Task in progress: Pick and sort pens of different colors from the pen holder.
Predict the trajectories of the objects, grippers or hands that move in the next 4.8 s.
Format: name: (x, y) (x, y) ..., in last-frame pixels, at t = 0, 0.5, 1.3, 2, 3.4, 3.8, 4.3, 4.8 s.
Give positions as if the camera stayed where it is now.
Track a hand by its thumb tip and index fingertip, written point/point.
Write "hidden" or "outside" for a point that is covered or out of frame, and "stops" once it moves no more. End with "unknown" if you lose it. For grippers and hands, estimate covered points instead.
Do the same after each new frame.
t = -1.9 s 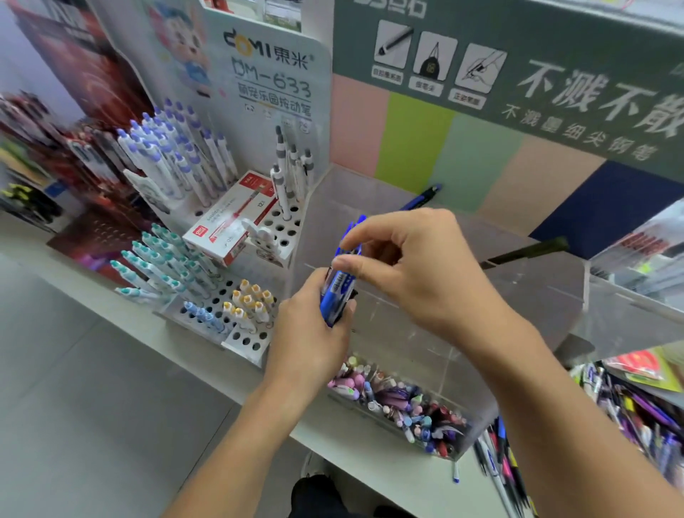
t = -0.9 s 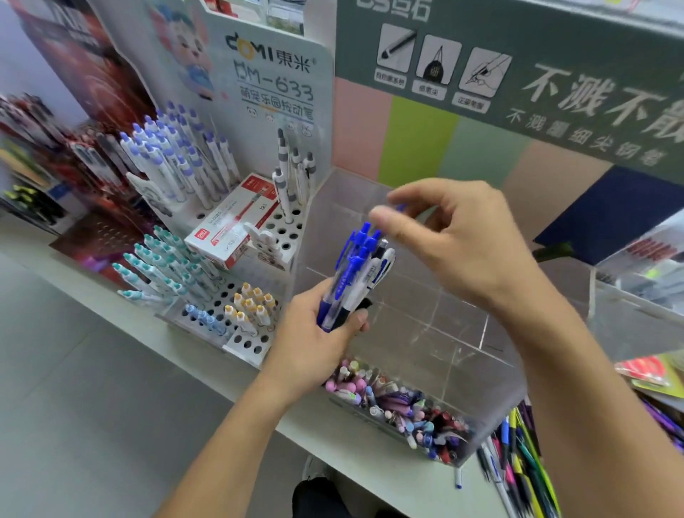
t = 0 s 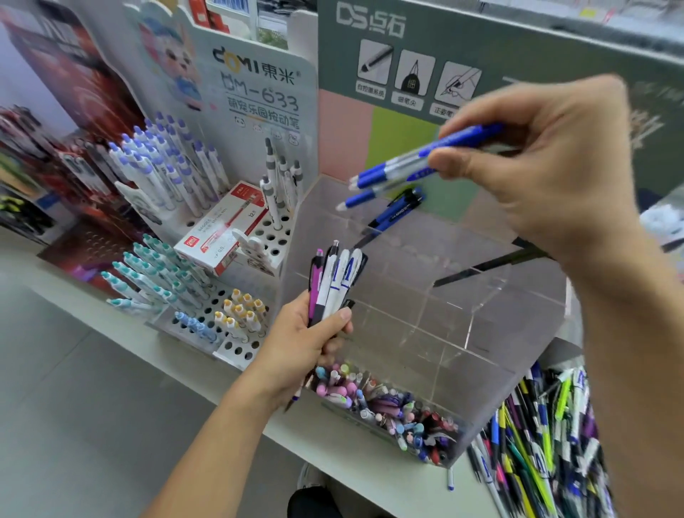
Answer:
bunch of assorted pens: (329, 294) (306, 308) (390, 325) (382, 330) (327, 337) (403, 322) (461, 344) (377, 312)
bunch of blue pens: (417, 166) (337, 199) stops
pair of white pens with blue clips: (342, 283) (326, 291) (411, 316) (432, 331) (298, 268) stops
black pen: hidden hidden (412, 340) (409, 295) (382, 311) (675, 249) (561, 279) (561, 279)
white pen with blue tip: hidden hidden hidden (384, 318) (329, 363) (390, 352) (444, 362) (485, 272)
white pen with black grip: (326, 280) (303, 289) (396, 284) (384, 297) (326, 302) (401, 282) (464, 304) (371, 300)
purple pen with black grip: (314, 288) (294, 295) (382, 291) (375, 292) (334, 304) (405, 293) (473, 315) (383, 303)
black pen: hidden hidden hidden hidden hidden (403, 337) (458, 359) (383, 346)
left hand: (349, 312)/(351, 300) (331, 324)/(334, 303) (408, 305)/(421, 309) (410, 321)/(411, 313) (353, 323)/(365, 319) (427, 311)/(429, 313) (498, 341)/(507, 340) (380, 319)/(385, 328)
right hand: (426, 159)/(438, 137) (328, 193)/(322, 179) (439, 281)/(431, 280) (487, 300)/(468, 288) (408, 273)/(394, 284) outside (497, 317)/(492, 316) (544, 249)/(550, 238)

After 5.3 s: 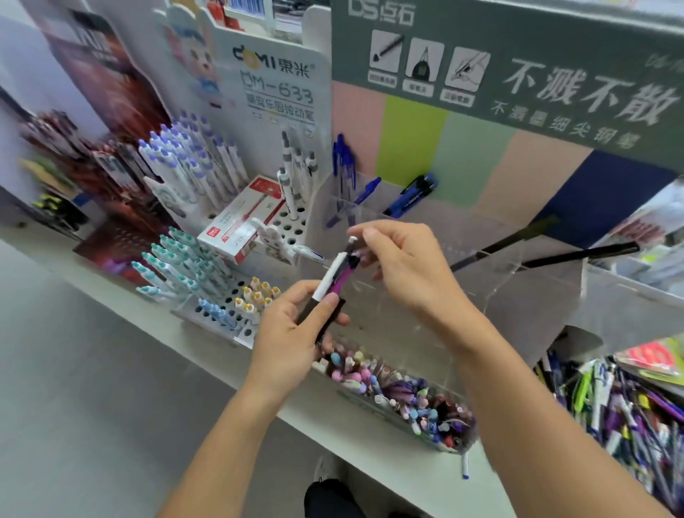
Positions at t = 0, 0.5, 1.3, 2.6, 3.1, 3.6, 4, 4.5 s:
bunch of assorted pens: (328, 290) (375, 306) hidden hidden hidden hidden hidden hidden
white pen with blue tip: (405, 256) (344, 258) stops
white pen with black grip: (329, 280) (534, 259) hidden hidden (381, 283) stops
purple pen with black grip: (339, 283) (374, 279) (395, 273) hidden (413, 300) stops
black pen: (329, 318) (369, 338) (359, 304) (577, 265) stops
bunch of assorted pens: hidden hidden hidden hidden hidden (504, 446) (498, 451) (489, 435)
left hand: (334, 292)/(342, 288) (376, 297)/(394, 277) (369, 311)/(370, 280) (508, 256)/(501, 234) (642, 427)/(635, 419) (539, 435)/(463, 409) (520, 435)/(474, 409) (503, 416)/(479, 399)
right hand: (363, 230)/(346, 238) (585, 234)/(579, 225) (419, 243)/(412, 258) (676, 242)/(665, 224) outside (575, 463)/(609, 495) (545, 515)/(583, 511) outside

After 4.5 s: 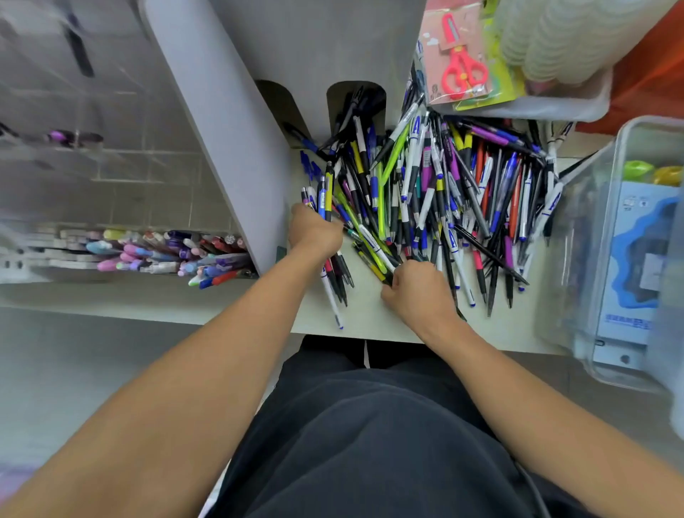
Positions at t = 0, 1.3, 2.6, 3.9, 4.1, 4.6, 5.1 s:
bunch of assorted pens: (326, 246) (357, 183) outside outside (11, 206) (8, 222) (3, 229)
light blue pen with black grip: hidden (322, 170) outside outside stops
yellow and black pen: hidden (325, 148) outside outside outside outside (99, 124)
yellow and black pen: hidden hidden outside outside (12, 189) outside (109, 132)
purple pen with black grip: hidden hidden outside hidden hidden (18, 275) (5, 257)
left hand: (333, 222)/(311, 216) (385, 162)/(376, 163) (5, 261)/(20, 209) outside (57, 212)/outside (37, 178)/(5, 153) outside
right hand: (392, 289)/(405, 298) (432, 209)/(405, 198) outside outside outside outside (94, 99)/(97, 56)

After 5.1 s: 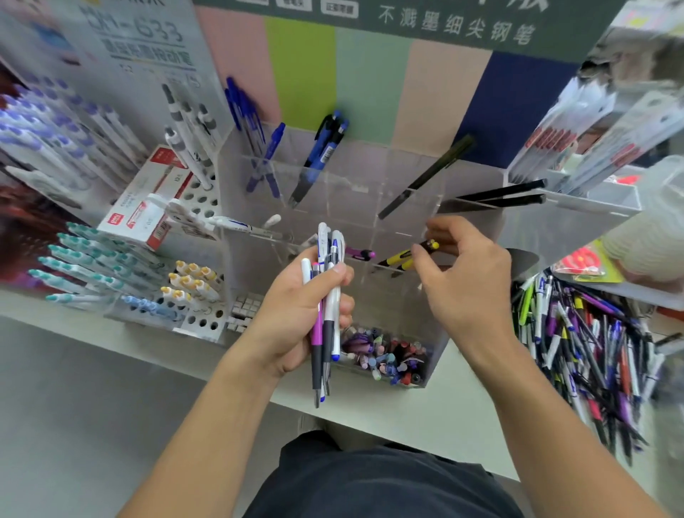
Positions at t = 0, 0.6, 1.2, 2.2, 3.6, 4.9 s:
bunch of assorted pens: (325, 310) (362, 307) (310, 304) (226, 320) (321, 322) (352, 319)
pair of white pens with blue clips: (335, 283) (381, 275) (343, 275) (251, 200) (260, 220) (260, 220)
purple pen with black grip: (317, 331) (370, 275) (321, 279) (226, 281) (378, 264) (364, 235)
white pen with blue tip: (307, 278) (351, 281) (305, 294) (212, 302) (316, 311) (350, 341)
white pen with black grip: hidden hidden hidden (239, 289) (348, 315) (345, 297)
left hand: (349, 267)/(351, 250) (411, 305)/(383, 276) (346, 308)/(330, 287) (253, 288)/(242, 270) (371, 329)/(356, 303) (390, 303)/(401, 280)
right hand: (418, 242)/(428, 219) (399, 248)/(395, 261) (347, 245)/(346, 258) (244, 190)/(244, 190) (384, 249)/(389, 247) (420, 277)/(418, 274)

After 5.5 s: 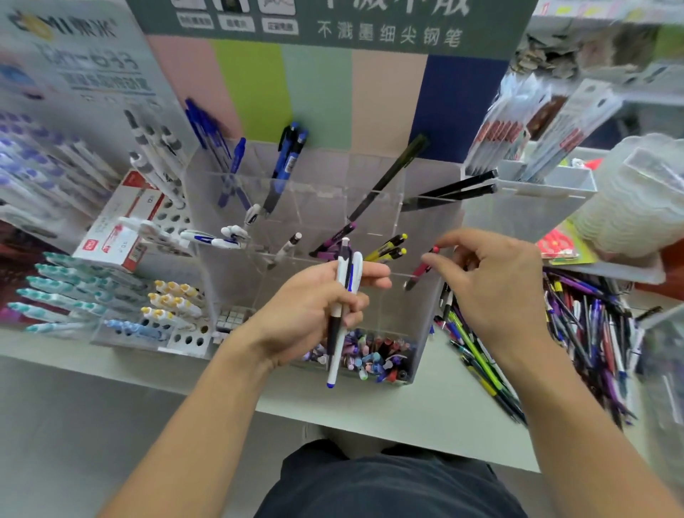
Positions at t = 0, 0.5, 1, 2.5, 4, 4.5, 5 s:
bunch of assorted pens: (342, 304) (296, 308) hidden hidden hidden hidden hidden
pink pen: (422, 268) (434, 246) stops
white pen with blue tip: (343, 320) (304, 315) (215, 206) (242, 226) hidden hidden hidden
white pen with black grip: (339, 288) (302, 287) (181, 264) (286, 240) hidden hidden hidden
bunch of assorted pens: hidden hidden hidden hidden (463, 347) (460, 344) (443, 345)
left hand: (359, 304)/(386, 279) (318, 292)/(338, 293) (221, 255)/(196, 248) (300, 269)/(299, 268) (495, 357)/(436, 346) (476, 346)/(438, 335) (458, 348)/(450, 341)
right hand: (425, 255)/(435, 248) (318, 265)/(318, 267) (211, 185)/(209, 178) (301, 221)/(313, 223) (487, 389)/(490, 381) (494, 408)/(506, 394) (504, 400)/(504, 402)

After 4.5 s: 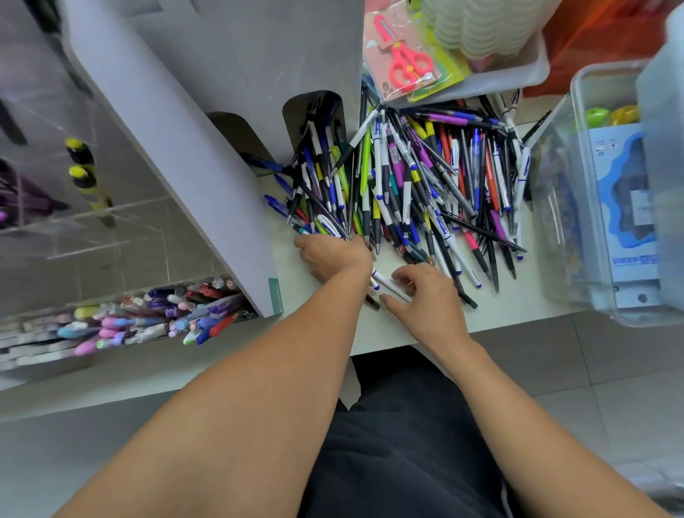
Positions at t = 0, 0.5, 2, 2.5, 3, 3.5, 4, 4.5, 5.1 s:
bunch of assorted pens: (337, 240) (316, 250) (301, 289) (334, 267) (343, 244) (342, 229) (325, 161) (327, 171) (319, 242)
left hand: (353, 236)/(311, 239) (333, 247)/(326, 241) (325, 311)/(319, 306) (362, 287)/(359, 283) (360, 273)/(357, 258) (372, 256)/(366, 239) (359, 144)/(353, 147) (370, 165)/(365, 159) (358, 268)/(350, 241)
right hand: (382, 297)/(393, 277) (388, 285)/(389, 288) (338, 191)/(312, 214) (363, 200)/(355, 196) (370, 201)/(382, 138) (365, 155)/(356, 177) (444, 223)/(406, 204) (442, 180)/(406, 163) (369, 100)/(317, 138)

